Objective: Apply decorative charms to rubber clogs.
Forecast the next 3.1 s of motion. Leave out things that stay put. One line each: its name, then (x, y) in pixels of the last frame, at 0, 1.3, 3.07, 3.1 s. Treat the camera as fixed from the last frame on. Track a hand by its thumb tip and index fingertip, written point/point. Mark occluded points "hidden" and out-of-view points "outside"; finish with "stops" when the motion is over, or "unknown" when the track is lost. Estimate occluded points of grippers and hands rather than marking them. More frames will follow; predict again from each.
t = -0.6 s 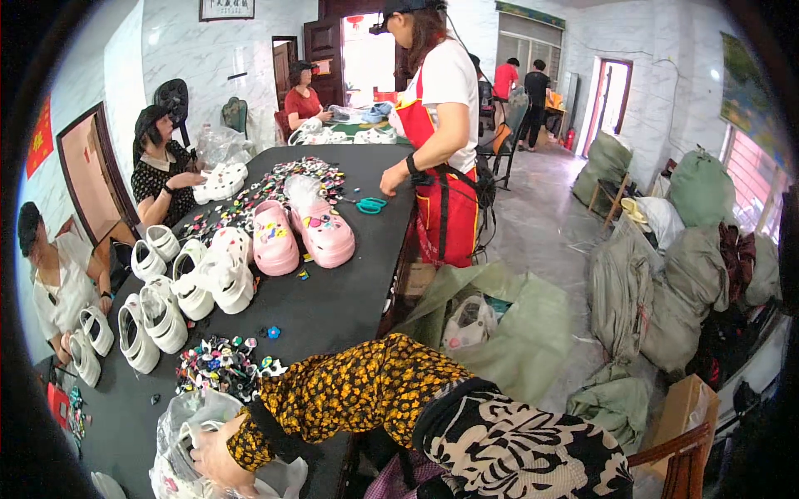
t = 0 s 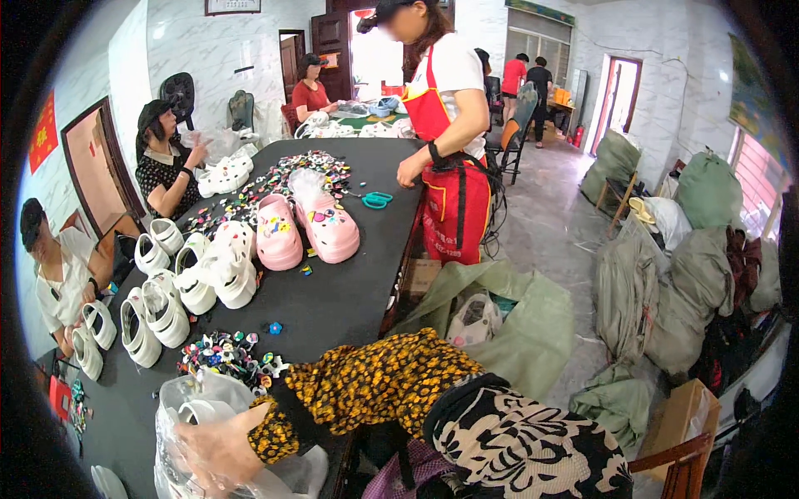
pair of white clogs with charms: (202, 424) (215, 476) outside outside
clear plastic bag: (212, 405) outside stops
right hand: (214, 477)/(203, 469) (248, 434)/(229, 434) (249, 408)/(242, 405) (252, 409)/(245, 407)

